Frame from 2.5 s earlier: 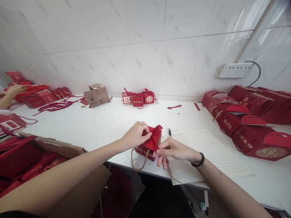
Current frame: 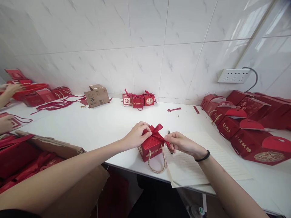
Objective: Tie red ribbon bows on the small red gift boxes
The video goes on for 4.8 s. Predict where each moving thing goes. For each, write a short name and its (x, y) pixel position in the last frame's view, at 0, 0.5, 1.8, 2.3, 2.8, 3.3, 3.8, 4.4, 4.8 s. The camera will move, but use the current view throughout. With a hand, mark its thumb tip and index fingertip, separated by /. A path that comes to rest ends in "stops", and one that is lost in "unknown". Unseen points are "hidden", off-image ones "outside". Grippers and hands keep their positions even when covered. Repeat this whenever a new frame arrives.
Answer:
red gift box with gold rope handle: (151, 147) (151, 145) (149, 148) (148, 152) (150, 154) (149, 153) (149, 156) (148, 156) (149, 160)
left hand: (151, 132)/(149, 135) (152, 133)/(151, 136) (145, 128)/(153, 131) (151, 135)/(154, 140) (146, 139)/(154, 142) (148, 142)/(151, 144) (155, 142)/(153, 143) (155, 146)/(152, 147) (155, 145)/(152, 148)
right hand: (163, 136)/(172, 147) (164, 144)/(171, 152) (147, 137)/(143, 131) (153, 144)/(150, 146) (155, 150)/(150, 149) (156, 151)/(150, 149) (154, 151)/(148, 149) (151, 157)/(146, 156) (151, 173)/(144, 172)

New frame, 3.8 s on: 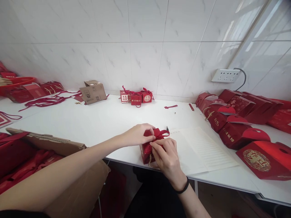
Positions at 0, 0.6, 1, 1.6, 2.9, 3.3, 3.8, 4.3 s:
red gift box with gold rope handle: (150, 149) (149, 149) (150, 153) (153, 151) (157, 149) stops
left hand: (156, 136)/(153, 137) (155, 140)/(152, 141) (155, 139)/(152, 142) (157, 142)/(154, 140) (156, 142)/(153, 143) (157, 141)/(154, 143) (156, 140)/(154, 141) (157, 140)/(154, 140)
right hand: (155, 144)/(149, 143) (153, 150)/(148, 149) (153, 164)/(147, 163) (155, 157)/(149, 156) (148, 162)/(144, 162) (174, 144)/(172, 150) (171, 151)/(173, 166) (178, 157)/(182, 175)

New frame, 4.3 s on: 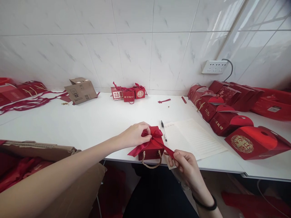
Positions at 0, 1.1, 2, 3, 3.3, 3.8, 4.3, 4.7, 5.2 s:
left hand: (151, 136)/(149, 137) (145, 129)/(145, 132) (148, 136)/(148, 133) (148, 133)/(144, 137) (150, 130)/(142, 136) (146, 132)/(140, 130) (145, 131)/(142, 132) (144, 130)/(142, 132) (141, 133)/(143, 132)
right hand: (173, 151)/(178, 168) (154, 135)/(152, 134) (155, 135)/(152, 135) (155, 135)/(152, 135) (155, 135)/(152, 135) (155, 135)/(152, 135) (156, 135)/(153, 133) (133, 153)/(132, 142) (143, 160)/(138, 160)

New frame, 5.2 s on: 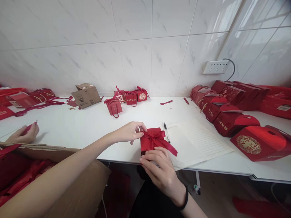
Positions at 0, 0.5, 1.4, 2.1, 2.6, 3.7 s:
left hand: (144, 135)/(146, 134) (148, 133)/(137, 137) (148, 129)/(143, 134) (149, 131)/(147, 129) (149, 131)/(145, 129) (159, 150)/(160, 134)
right hand: (146, 162)/(141, 162) (171, 145)/(167, 144) (163, 133)/(167, 142) (164, 133)/(168, 142) (165, 134)/(167, 142) (172, 124)/(176, 129)

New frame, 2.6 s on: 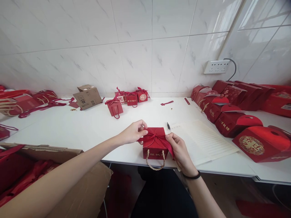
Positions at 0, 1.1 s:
left hand: (150, 132)/(146, 130) (160, 150)/(161, 134)
right hand: (166, 134)/(168, 143) (172, 125)/(177, 130)

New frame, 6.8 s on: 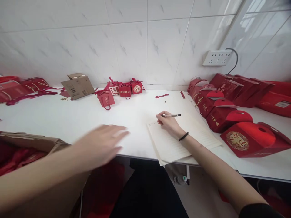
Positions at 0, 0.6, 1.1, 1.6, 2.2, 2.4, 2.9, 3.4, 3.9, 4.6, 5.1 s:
light red gift box with red handle: (105, 98) (105, 98) (105, 98) (105, 98) (105, 98) (105, 98) (105, 98) (104, 98) (105, 101) (126, 124) (134, 134)
black and clear pen: (170, 116) (166, 117) (165, 117) (164, 117) (165, 117) (166, 118) (180, 108) (177, 115) (174, 120) (173, 118) (166, 120)
left hand: (126, 149)/(135, 137) (150, 160)/(155, 140) (150, 161)/(156, 140) (151, 161)/(156, 139) (151, 161)/(156, 139) (151, 161)/(156, 139) (149, 149)/(156, 140) (112, 99)/(109, 91) (107, 98)/(101, 93) (120, 123)/(122, 117) (130, 125)/(131, 124)
right hand: (157, 113)/(159, 116) (152, 118)/(157, 121) (153, 121)/(160, 124) (154, 122)/(160, 125) (155, 122)/(161, 124) (156, 122)/(161, 124) (173, 103)/(174, 111) unknown

